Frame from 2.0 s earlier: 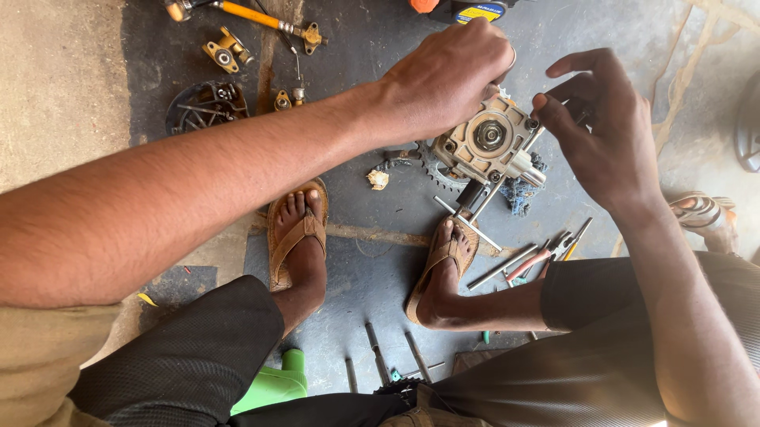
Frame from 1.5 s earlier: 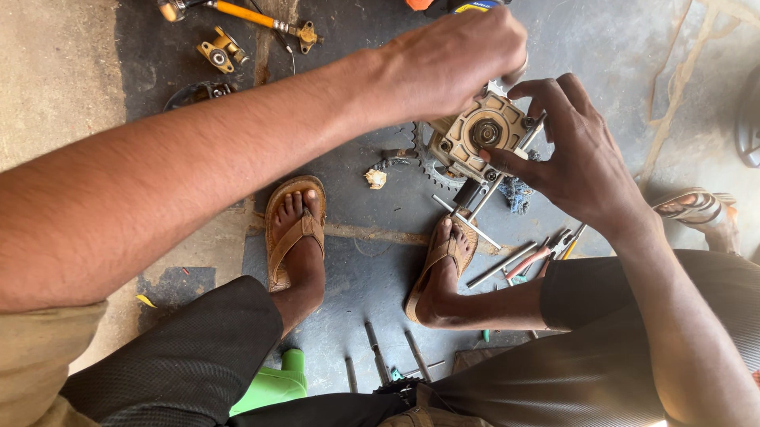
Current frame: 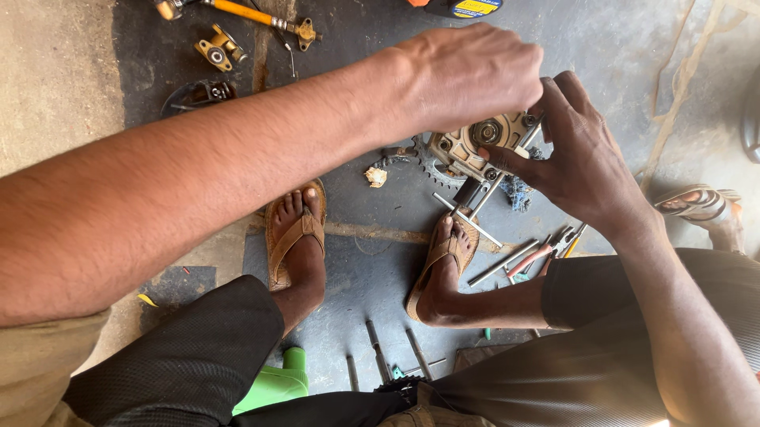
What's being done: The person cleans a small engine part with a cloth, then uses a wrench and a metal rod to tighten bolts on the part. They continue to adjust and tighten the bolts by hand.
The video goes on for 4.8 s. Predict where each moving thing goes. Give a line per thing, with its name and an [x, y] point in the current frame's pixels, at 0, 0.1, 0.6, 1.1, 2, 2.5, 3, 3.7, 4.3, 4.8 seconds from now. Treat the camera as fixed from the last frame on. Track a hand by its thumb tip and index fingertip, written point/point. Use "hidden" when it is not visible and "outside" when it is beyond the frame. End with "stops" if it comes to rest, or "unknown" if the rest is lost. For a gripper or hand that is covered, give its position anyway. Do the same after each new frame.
metal engine gearbox housing: [484, 134] [483, 135] [483, 135] [483, 134] [481, 130] [479, 132] [478, 132] [478, 129] [468, 126] [471, 123]
left hand: [482, 77]/[481, 81] [481, 84]/[486, 84] [487, 77]/[476, 83] [465, 72]/[459, 70] [466, 74]/[482, 63] [454, 87]/[479, 58] [460, 84]/[453, 68] [464, 85]/[487, 59] [465, 78]/[480, 54] [457, 68]/[494, 71]
right hand: [484, 154]/[517, 101] [483, 156]/[514, 98] [484, 156]/[514, 100] [482, 154]/[517, 100] [481, 153]/[510, 97] [479, 153]/[508, 93] [480, 152]/[505, 96] [479, 149]/[515, 89] [471, 144]/[505, 83] [472, 143]/[505, 86]

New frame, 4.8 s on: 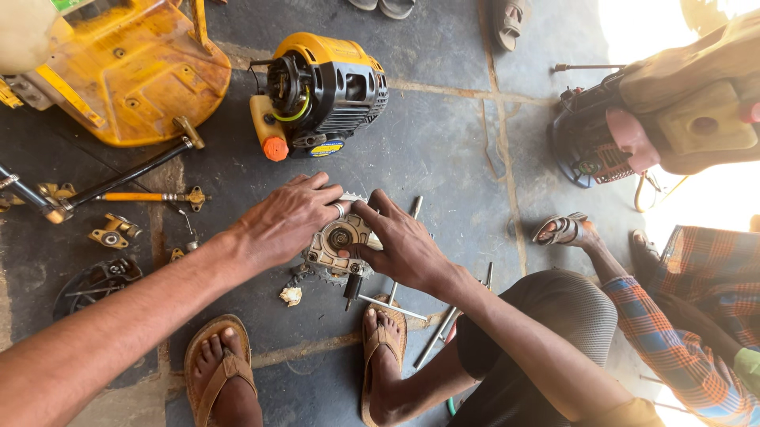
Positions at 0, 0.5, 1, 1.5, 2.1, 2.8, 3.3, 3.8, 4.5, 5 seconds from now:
left hand: [316, 207]/[343, 200] [325, 211]/[330, 201] [331, 206]/[314, 212] [308, 206]/[322, 198] [323, 207]/[339, 211] [326, 256]/[320, 206] [340, 284]/[311, 240] [342, 282]/[319, 248] [339, 266]/[331, 239] [342, 268]/[329, 242]
right hand: [343, 255]/[351, 209] [347, 254]/[352, 207] [343, 257]/[350, 205] [344, 258]/[351, 211] [346, 254]/[353, 208] [348, 256]/[355, 210] [364, 228]/[357, 215] [322, 267]/[303, 260] [326, 266]/[307, 255] [333, 264]/[308, 255]

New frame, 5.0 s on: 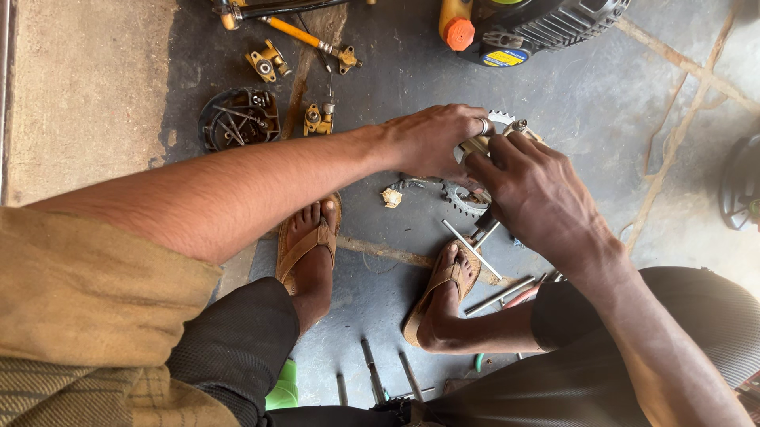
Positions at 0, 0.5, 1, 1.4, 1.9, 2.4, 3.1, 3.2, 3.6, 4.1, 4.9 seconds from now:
metal engine gearbox housing: [496, 154] [496, 153] [495, 158] [491, 157] [495, 149] [492, 154] [493, 151] [492, 154] [495, 150] [518, 165] [523, 164]
left hand: [477, 190]/[474, 158] [473, 182]/[477, 152] [477, 185]/[473, 168] [477, 187]/[473, 163] [469, 175]/[470, 147] [478, 189]/[472, 157] [469, 178]/[478, 144] [469, 179]/[479, 145] [473, 180]/[477, 144] [479, 199]/[477, 135] [481, 199]/[488, 127]
right hand: [487, 183]/[469, 159] [466, 168]/[479, 169] [489, 185]/[466, 161] [491, 188]/[466, 163] [464, 163]/[488, 167] [481, 188]/[461, 160] [462, 167]/[486, 171] [464, 171]/[482, 163] [467, 173]/[478, 170] [596, 135]/[583, 170] [380, 226]/[359, 203]

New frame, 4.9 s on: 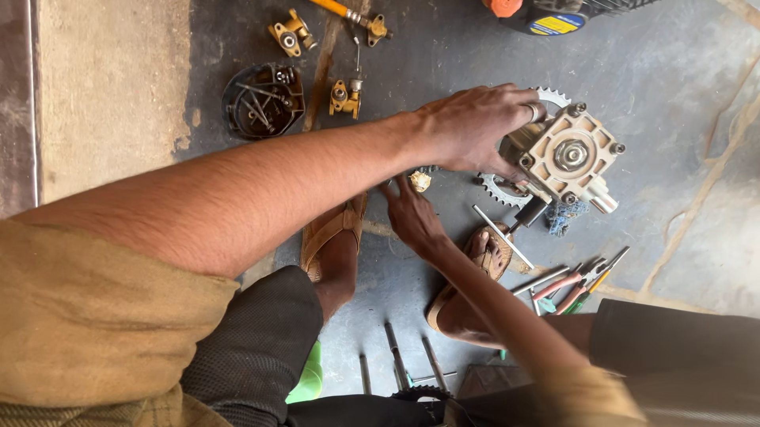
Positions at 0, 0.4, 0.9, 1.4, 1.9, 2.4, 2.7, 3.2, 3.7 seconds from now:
metal engine gearbox housing: [568, 154] [561, 151] [564, 149] [553, 140] [545, 141] [542, 142] stops
left hand: [518, 190]/[531, 113] [515, 195]/[566, 88] [524, 198]/[577, 88] [537, 187]/[574, 83] [532, 182]/[576, 86] [530, 176]/[578, 84] [536, 186]/[573, 86] [534, 170]/[576, 85] [533, 180]/[581, 90]
right hand: [403, 211]/[383, 187] [389, 222]/[383, 215] [455, 295]/[455, 259] [548, 165]/[541, 138] [551, 178]/[515, 156] [518, 164]/[528, 160] [519, 172]/[540, 150] [520, 159]/[527, 152] [529, 163]/[527, 144]

